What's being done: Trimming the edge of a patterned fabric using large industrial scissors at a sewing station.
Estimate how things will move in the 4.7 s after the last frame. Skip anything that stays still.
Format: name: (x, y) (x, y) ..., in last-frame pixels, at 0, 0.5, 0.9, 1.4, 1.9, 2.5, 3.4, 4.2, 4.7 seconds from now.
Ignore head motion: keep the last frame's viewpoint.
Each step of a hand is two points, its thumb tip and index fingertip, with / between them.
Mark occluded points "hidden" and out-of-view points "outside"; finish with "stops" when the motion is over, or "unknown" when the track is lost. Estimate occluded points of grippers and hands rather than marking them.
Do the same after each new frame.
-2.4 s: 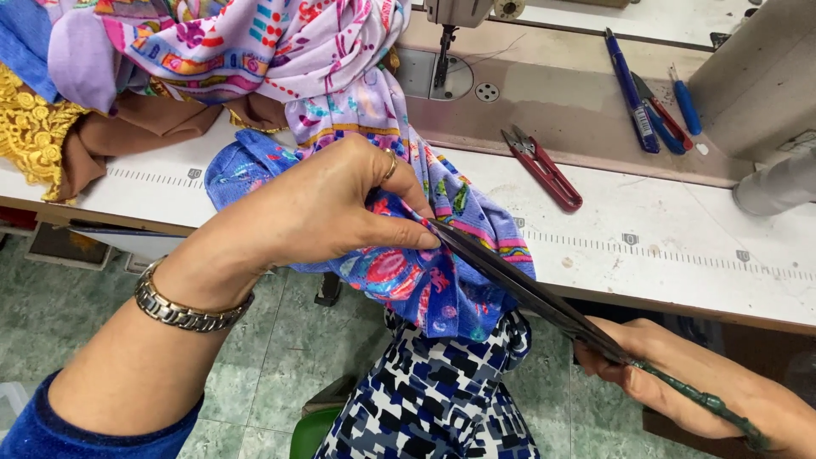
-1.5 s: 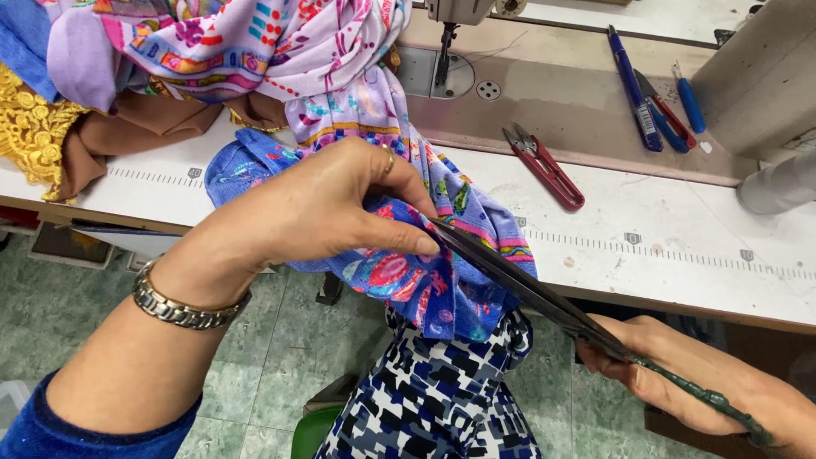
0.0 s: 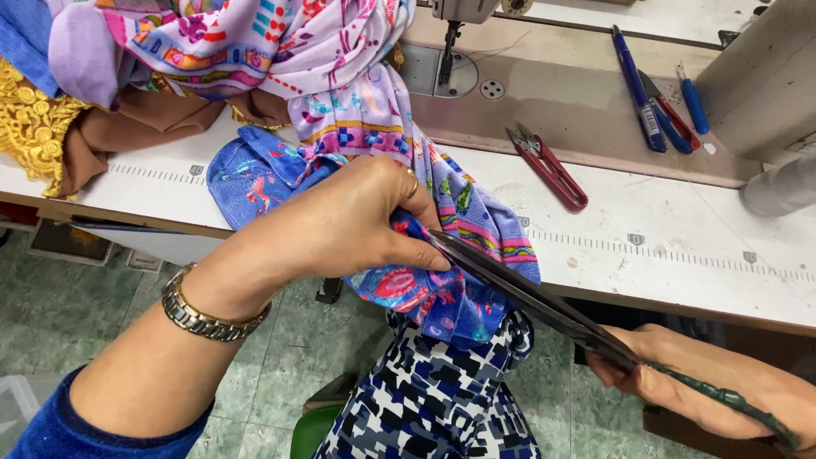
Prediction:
left hand: (444, 271)/(440, 254) (429, 237)/(426, 224) (430, 243)/(423, 235) (432, 250)/(425, 244) (439, 254)/(434, 248) (444, 259)/(440, 251) (438, 236)/(436, 221) (451, 259)/(447, 250) (438, 247)/(431, 235)
right hand: (617, 369)/(611, 397) (614, 363)/(608, 392) (617, 369)/(572, 369) (610, 366)/(574, 374) (616, 369)/(617, 380) (610, 363)/(598, 382) (619, 359)/(604, 379) (613, 365)/(569, 375) (616, 365)/(590, 384)

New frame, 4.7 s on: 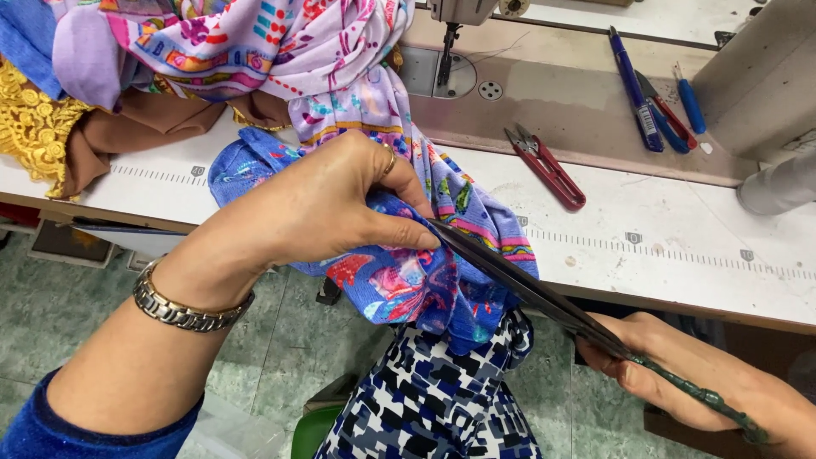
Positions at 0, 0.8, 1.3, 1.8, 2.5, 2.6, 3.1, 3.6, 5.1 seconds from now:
left hand: (434, 245)/(427, 234) (441, 254)/(433, 245) (442, 263)/(440, 249) (428, 244)/(422, 235) (436, 255)/(433, 251) (442, 263)/(440, 252) (447, 249)/(439, 238) (453, 256)/(437, 252) (446, 261)/(433, 254)
right hand: (610, 362)/(586, 382) (601, 357)/(600, 386) (615, 371)/(565, 335) (611, 368)/(585, 381) (626, 369)/(574, 374) (614, 367)/(604, 388) (612, 358)/(607, 380) (604, 360)/(597, 380) (609, 365)/(574, 352)

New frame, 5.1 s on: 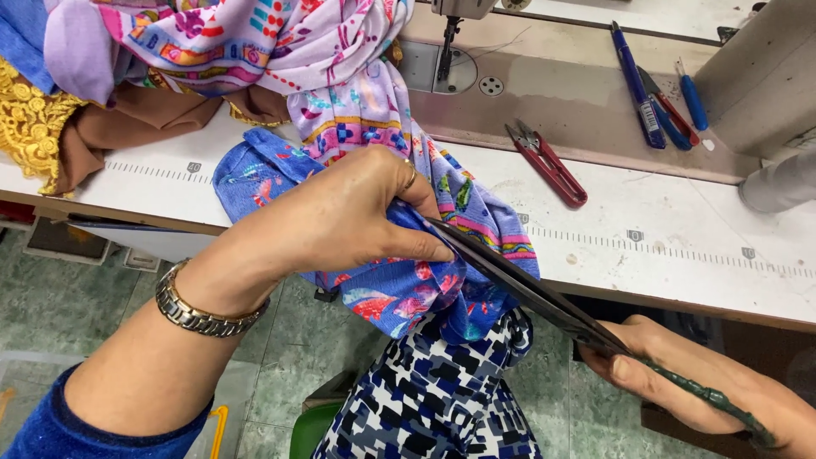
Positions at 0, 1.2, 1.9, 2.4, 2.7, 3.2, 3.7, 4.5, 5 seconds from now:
left hand: (449, 258)/(435, 250) (426, 239)/(426, 213) (439, 243)/(436, 239) (444, 254)/(437, 245) (443, 257)/(440, 248) (451, 262)/(439, 256) (448, 268)/(443, 258) (430, 232)/(430, 219) (435, 239)/(433, 229)
right hand: (610, 363)/(576, 350) (622, 358)/(611, 381) (614, 368)/(574, 330) (612, 360)/(603, 381) (607, 360)/(611, 384) (614, 367)/(594, 387) (613, 364)/(606, 391) (626, 361)/(592, 381) (585, 345)/(611, 375)

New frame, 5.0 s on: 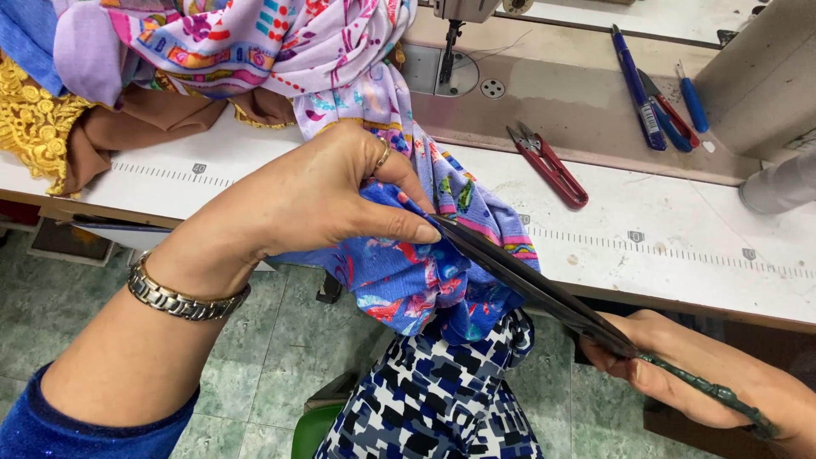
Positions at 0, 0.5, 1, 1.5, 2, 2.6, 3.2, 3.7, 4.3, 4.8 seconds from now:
left hand: (434, 238)/(432, 228) (438, 245)/(429, 235) (447, 255)/(441, 249) (448, 266)/(439, 261) (434, 241)/(426, 233) (439, 251)/(430, 246) (446, 260)/(436, 252) (450, 267)/(444, 237) (426, 247)/(426, 230) (434, 245)/(425, 240)
right hand: (584, 344)/(609, 374) (607, 356)/(609, 382) (607, 363)/(574, 377) (618, 373)/(606, 386) (614, 365)/(583, 380) (615, 372)/(605, 391) (617, 367)/(575, 320) (603, 357)/(592, 378) (609, 358)/(593, 378) (610, 360)/(598, 383)

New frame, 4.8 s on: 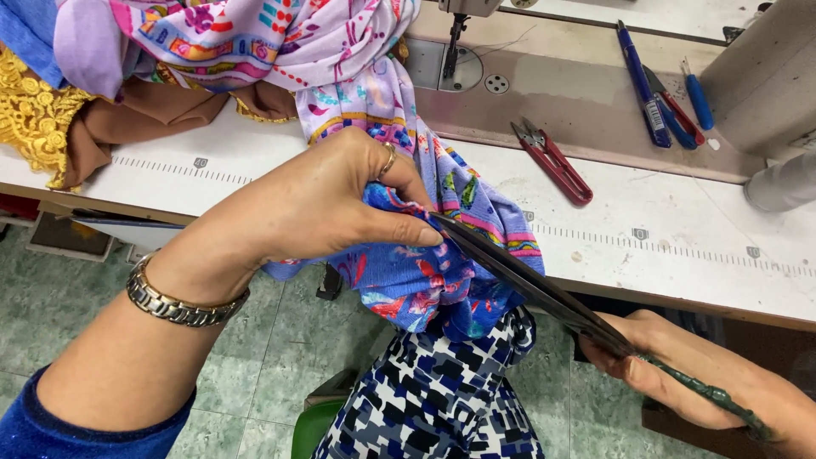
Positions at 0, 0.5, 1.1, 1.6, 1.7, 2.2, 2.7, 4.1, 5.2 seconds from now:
left hand: (438, 241)/(429, 235) (444, 255)/(437, 248) (443, 263)/(429, 255) (442, 236)/(437, 221) (442, 236)/(430, 225) (449, 239)/(440, 227) (452, 250)/(444, 238) (439, 246)/(435, 230) (438, 248)/(438, 230)
right hand: (613, 357)/(601, 381) (626, 369)/(608, 386) (633, 370)/(586, 371) (622, 357)/(608, 383) (625, 360)/(601, 381) (623, 361)/(619, 387) (616, 360)/(600, 389) (627, 369)/(604, 394) (621, 364)/(591, 383)

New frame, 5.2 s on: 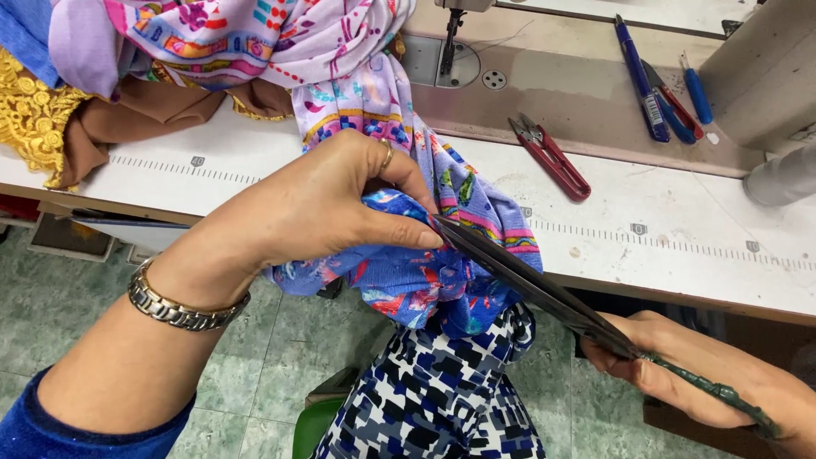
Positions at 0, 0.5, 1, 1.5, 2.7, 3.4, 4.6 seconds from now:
left hand: (436, 243)/(435, 226) (443, 249)/(438, 233) (452, 254)/(449, 243) (449, 260)/(447, 251) (436, 244)/(435, 228) (441, 252)/(437, 241) (449, 253)/(437, 237)
right hand: (619, 358)/(590, 378) (613, 358)/(606, 378) (626, 365)/(612, 381) (615, 364)/(610, 393) (619, 359)/(614, 381) (602, 359)/(624, 382) (617, 361)/(614, 389)

